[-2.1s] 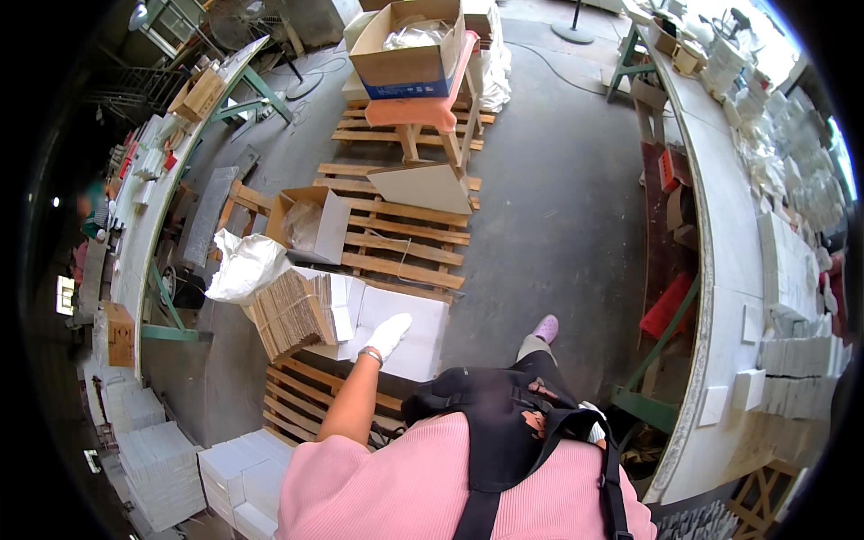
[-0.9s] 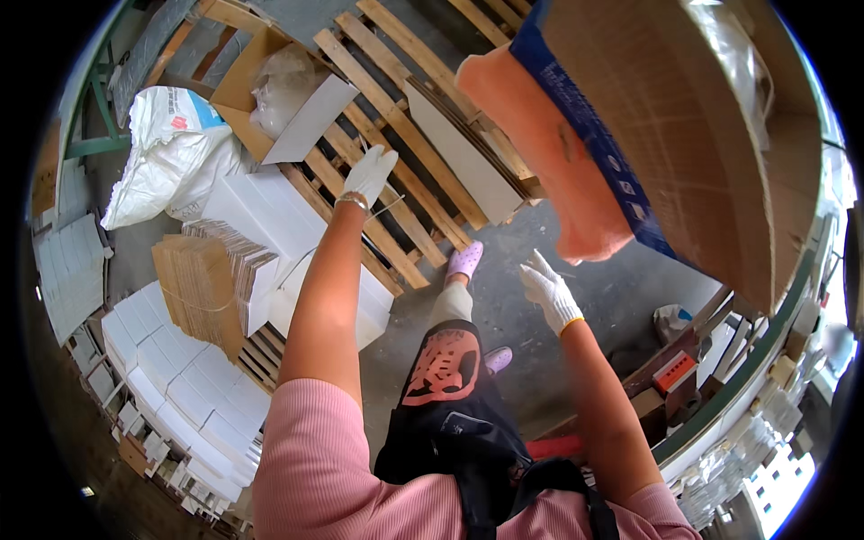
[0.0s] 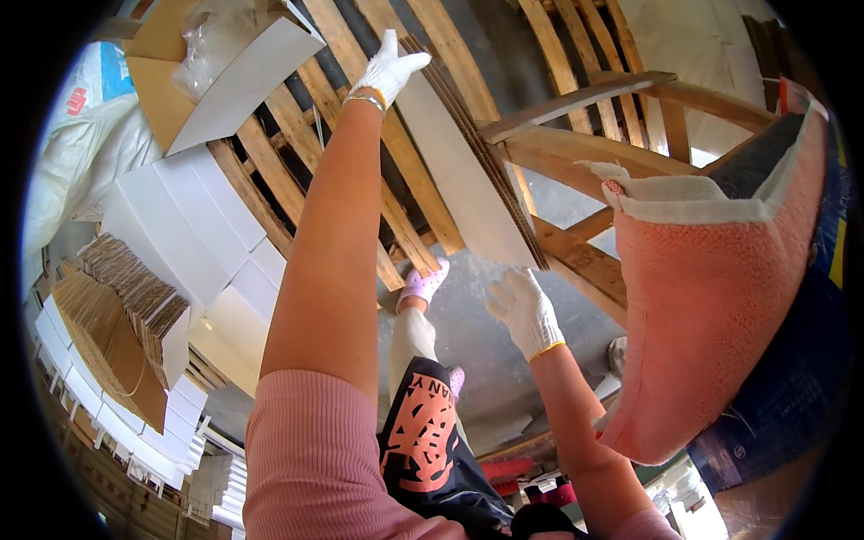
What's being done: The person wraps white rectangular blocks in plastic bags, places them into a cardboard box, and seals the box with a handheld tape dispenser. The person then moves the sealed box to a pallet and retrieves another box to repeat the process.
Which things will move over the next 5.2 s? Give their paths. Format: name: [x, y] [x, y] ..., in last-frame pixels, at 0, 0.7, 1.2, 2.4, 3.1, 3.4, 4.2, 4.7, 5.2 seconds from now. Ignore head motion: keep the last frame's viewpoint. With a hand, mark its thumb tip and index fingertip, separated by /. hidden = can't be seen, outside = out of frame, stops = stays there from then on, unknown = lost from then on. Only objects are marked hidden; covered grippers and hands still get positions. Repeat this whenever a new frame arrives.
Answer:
white cardboard box: [466, 182] [460, 197] [447, 243] outside outside outside outside outside outside
left hand: [429, 57]/[387, 33] [419, 78]/[400, 56] [389, 215]/[386, 186] outside outside outside/[648, 539] [653, 539]/outside outside outside
right hand: [516, 274]/[516, 267] [524, 310]/[512, 302] [476, 354]/[501, 313] outside outside outside outside outside outside

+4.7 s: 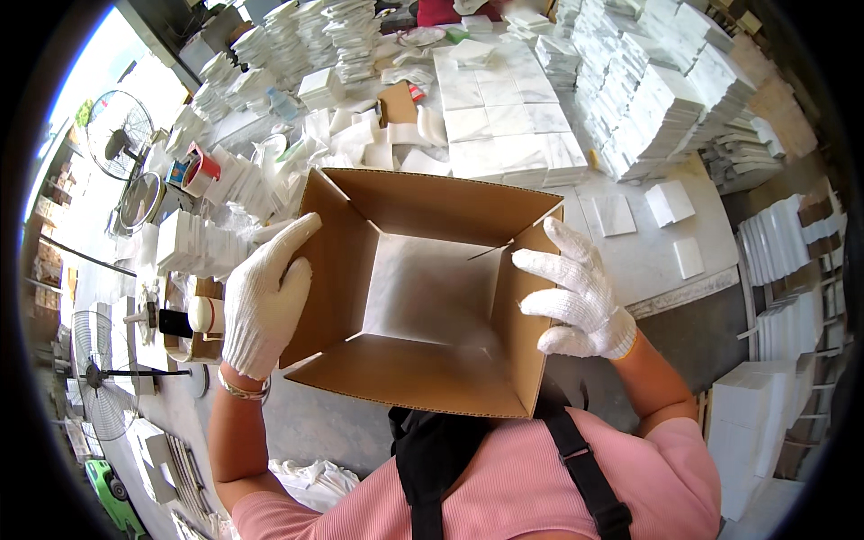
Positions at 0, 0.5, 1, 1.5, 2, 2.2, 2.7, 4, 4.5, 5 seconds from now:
white cardboard box: [425, 290] [442, 278] [457, 294] [453, 295] [448, 298] [446, 298] [441, 299] [457, 279] stops
left hand: [297, 262]/[311, 220] [380, 300]/[387, 251] [437, 417]/[450, 357] [458, 375]/[496, 325] [459, 352]/[480, 318] [405, 362]/[443, 334] [381, 409]/[396, 353] [405, 301]/[394, 257] [404, 306]/[391, 266] [412, 309]/[399, 269]
right hand: [531, 341]/[536, 305] [501, 269]/[529, 257] [442, 296]/[464, 282] [449, 255]/[447, 244] [481, 267]/[481, 237] [493, 292]/[487, 267] [499, 276]/[491, 268] [520, 251]/[510, 206] [496, 202]/[500, 191] [487, 207]/[494, 184]

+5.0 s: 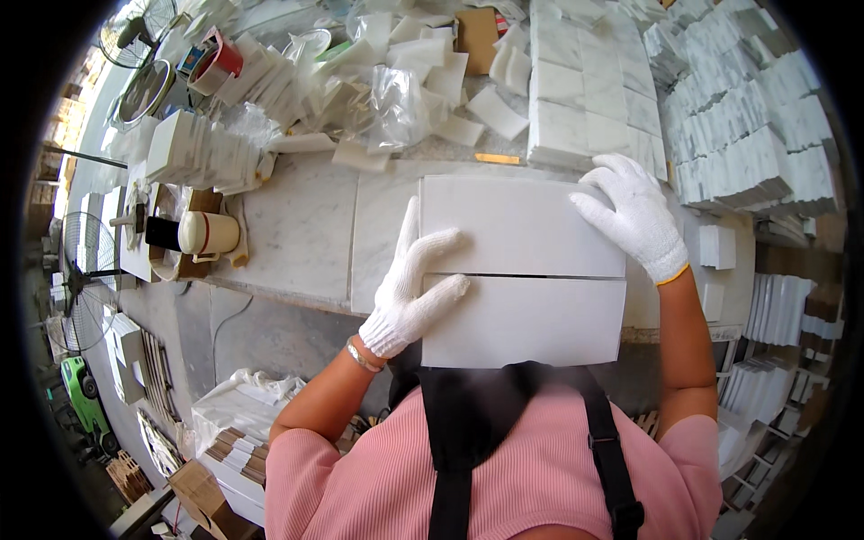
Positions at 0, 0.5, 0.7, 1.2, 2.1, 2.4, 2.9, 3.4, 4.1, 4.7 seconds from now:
white cardboard box: [522, 273] [525, 275] [532, 276] [525, 268] [543, 240] [525, 247] [503, 262] [547, 249] [523, 252] [514, 256]
red tape dispenser: [213, 63] [213, 63] [213, 63] [213, 63] [213, 63] [213, 63] [241, 39] [456, 162] [557, 264] [557, 264]
left hand: [460, 288]/[454, 235] [471, 291]/[463, 233] [475, 292]/[469, 236] [459, 276]/[456, 226] [493, 250]/[487, 207] [502, 255]/[495, 209] [510, 253]/[503, 206] [487, 254]/[482, 212] [454, 238]/[435, 195] [499, 250]/[514, 253]
right hand: [578, 200]/[589, 173] [454, 211]/[462, 178] [458, 214]/[470, 179] [584, 179]/[575, 174] [473, 72]/[474, 61] [247, 33]/[279, 16] [261, 29]/[272, 23] [509, 155]/[467, 56] [584, 263]/[557, 206] [584, 266]/[559, 209]

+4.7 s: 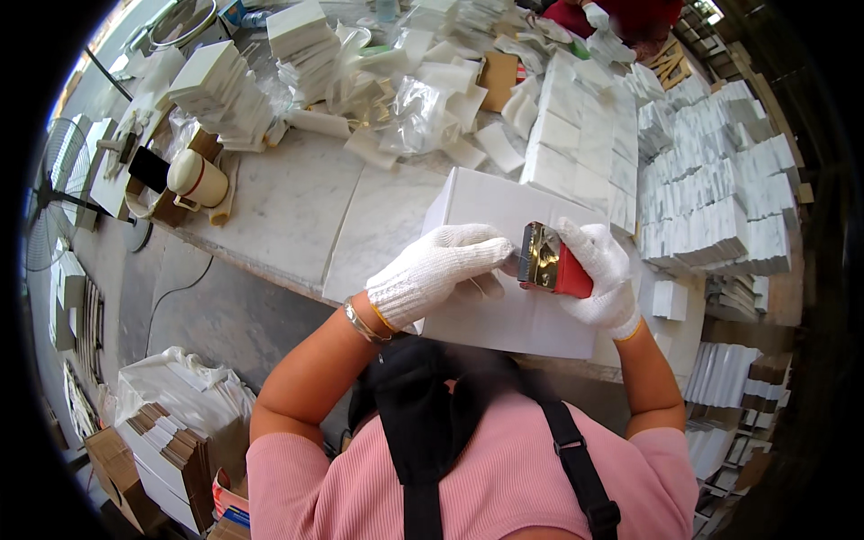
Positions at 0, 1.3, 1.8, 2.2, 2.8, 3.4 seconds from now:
red tape dispenser: [553, 262] [528, 261] [518, 260] [516, 260] [513, 263] [492, 272]
left hand: [510, 240]/[511, 255] [430, 224]/[439, 236] [436, 233]/[440, 251] [424, 246]/[420, 237] [478, 139]/[481, 122] [614, 248]/[605, 256]
right hand: [563, 280]/[558, 221] [563, 289]/[520, 248] [556, 288]/[510, 248] [555, 287]/[509, 250] [547, 291]/[509, 251] [534, 283]/[499, 253]

